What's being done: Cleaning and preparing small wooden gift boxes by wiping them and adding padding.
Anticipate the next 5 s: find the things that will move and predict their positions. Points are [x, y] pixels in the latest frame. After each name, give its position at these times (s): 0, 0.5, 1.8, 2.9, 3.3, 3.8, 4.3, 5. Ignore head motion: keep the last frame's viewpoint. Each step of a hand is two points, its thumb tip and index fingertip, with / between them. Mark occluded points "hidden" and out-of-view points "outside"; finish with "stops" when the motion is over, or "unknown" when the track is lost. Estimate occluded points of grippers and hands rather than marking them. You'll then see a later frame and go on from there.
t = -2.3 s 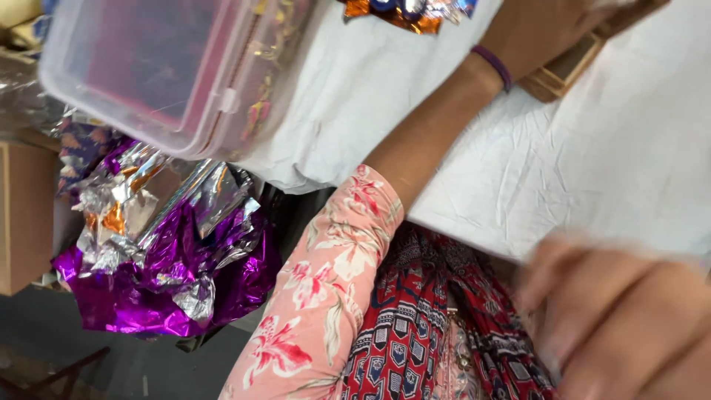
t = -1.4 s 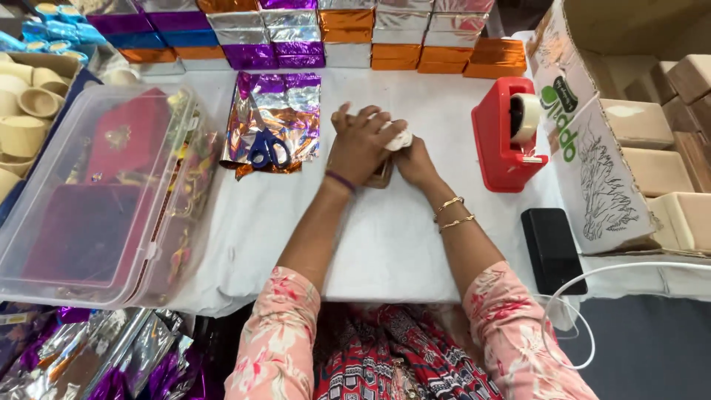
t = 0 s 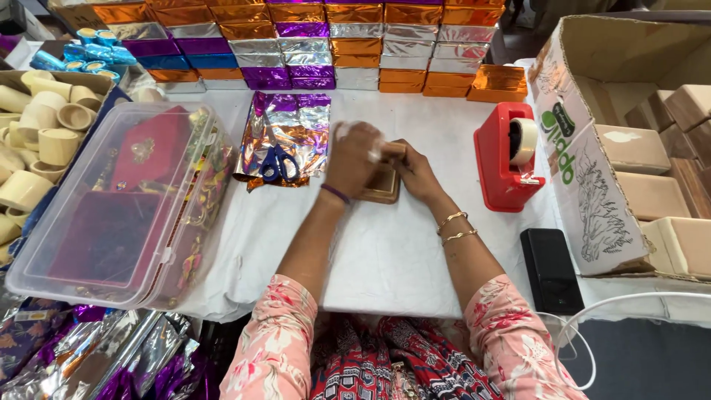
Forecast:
small hinged wooden box: [380, 172] [363, 169] [375, 172] [377, 165] [397, 153] stops
small white wiping cloth: [372, 150] [404, 156] [360, 143] [300, 119] [368, 144] [363, 147] [361, 153] [375, 174]
left hand: [377, 143]/[376, 132] [414, 164]/[398, 140] [371, 138]/[364, 133] [312, 118]/[308, 116] [370, 146]/[370, 136] [366, 149]/[365, 143] [365, 155]/[364, 151] [381, 180]/[384, 174]
right hand: [392, 160]/[389, 148] [395, 165]/[392, 148] [394, 166]/[387, 150] [399, 153]/[400, 145] [420, 144]/[425, 136] stops

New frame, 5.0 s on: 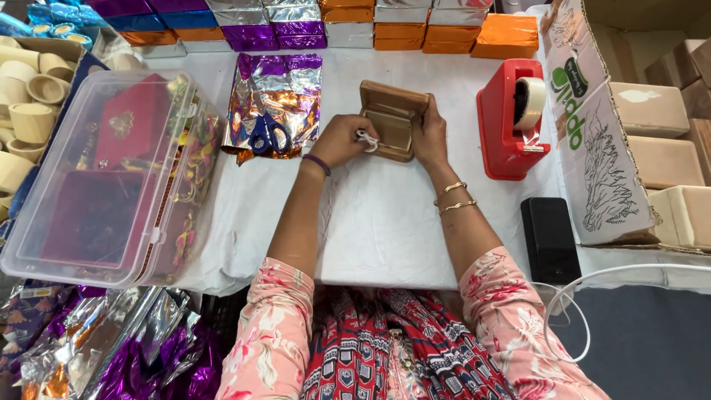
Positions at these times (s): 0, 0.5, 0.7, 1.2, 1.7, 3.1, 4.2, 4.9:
small hinged wooden box: [391, 120] [391, 125] [390, 123] [384, 127] [393, 97] [322, 118] [347, 111] [372, 117]
small white wiping cloth: [367, 140] [369, 144] [389, 152] [355, 105] [396, 114] [355, 139] [382, 126] [404, 122]
left hand: [373, 146]/[376, 139] [374, 150]/[380, 142] [387, 154]/[394, 146] [359, 98]/[360, 94] [384, 97]/[394, 99] [333, 154]/[332, 144] [355, 148]/[353, 142] [374, 155]/[374, 143]
right hand: [412, 108]/[418, 98] [413, 114]/[418, 101] [413, 114]/[419, 101] [405, 114]/[422, 114] [398, 126]/[398, 99] [358, 136]/[352, 129] [382, 127]/[381, 118] [399, 128]/[401, 120]

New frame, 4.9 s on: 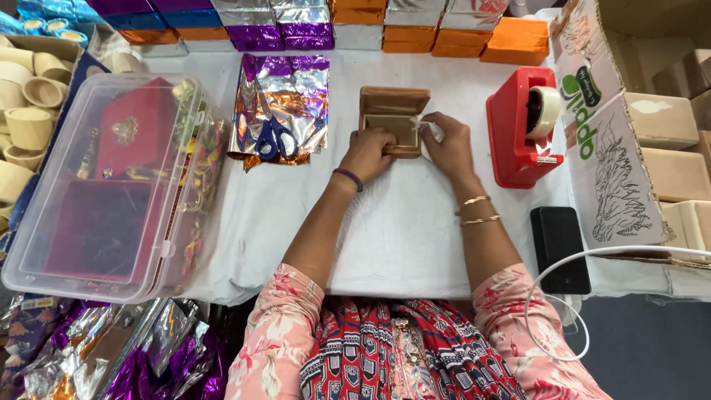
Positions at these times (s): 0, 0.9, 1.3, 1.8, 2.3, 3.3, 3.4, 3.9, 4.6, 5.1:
small hinged wooden box: [392, 121] [382, 119] [381, 125] stops
small white wiping cloth: [424, 127] [376, 135] [398, 145] [396, 152] [395, 156] [393, 155] [373, 158] stops
left hand: [391, 158]/[391, 146] [351, 102]/[342, 85] [361, 114]/[357, 95] [362, 108]/[360, 106] [360, 106]/[361, 107] [362, 111]/[357, 104] [363, 113]/[356, 102] [372, 128]/[357, 103] stops
right hand: [419, 133]/[421, 124] [389, 151]/[382, 136] [397, 150]/[393, 137] [392, 155]/[392, 146] [389, 161]/[391, 149] [386, 159]/[387, 154] [375, 161]/[373, 156] [375, 162]/[373, 152] stops

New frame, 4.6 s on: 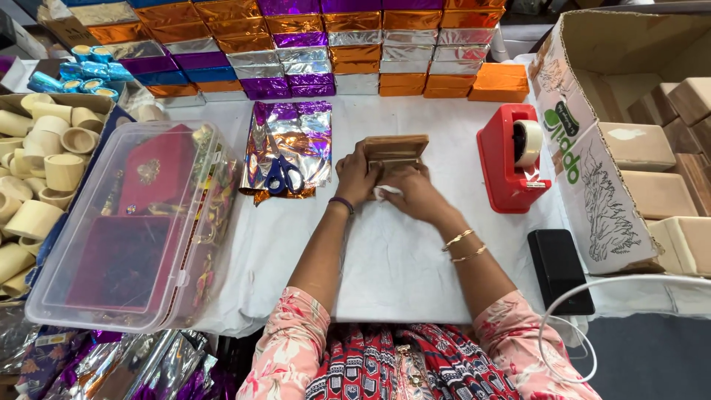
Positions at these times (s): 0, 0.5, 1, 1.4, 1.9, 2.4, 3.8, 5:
small white wiping cloth: [386, 192] [384, 193] [386, 190] [395, 159] [390, 162] hidden [435, 179] [435, 179]
left hand: [380, 163]/[368, 141] [380, 160]/[368, 140] [377, 160]/[369, 140] [375, 161]/[371, 140] [375, 162]/[370, 140] [380, 150]/[377, 141] [376, 156]/[369, 144] [370, 159]/[354, 124]
right hand: [386, 195]/[384, 189] [386, 198]/[381, 187] [392, 194]/[383, 180] [405, 168]/[395, 152] [402, 170]/[393, 160] [400, 170]/[394, 167] [430, 183]/[428, 176] [427, 185]/[427, 179]

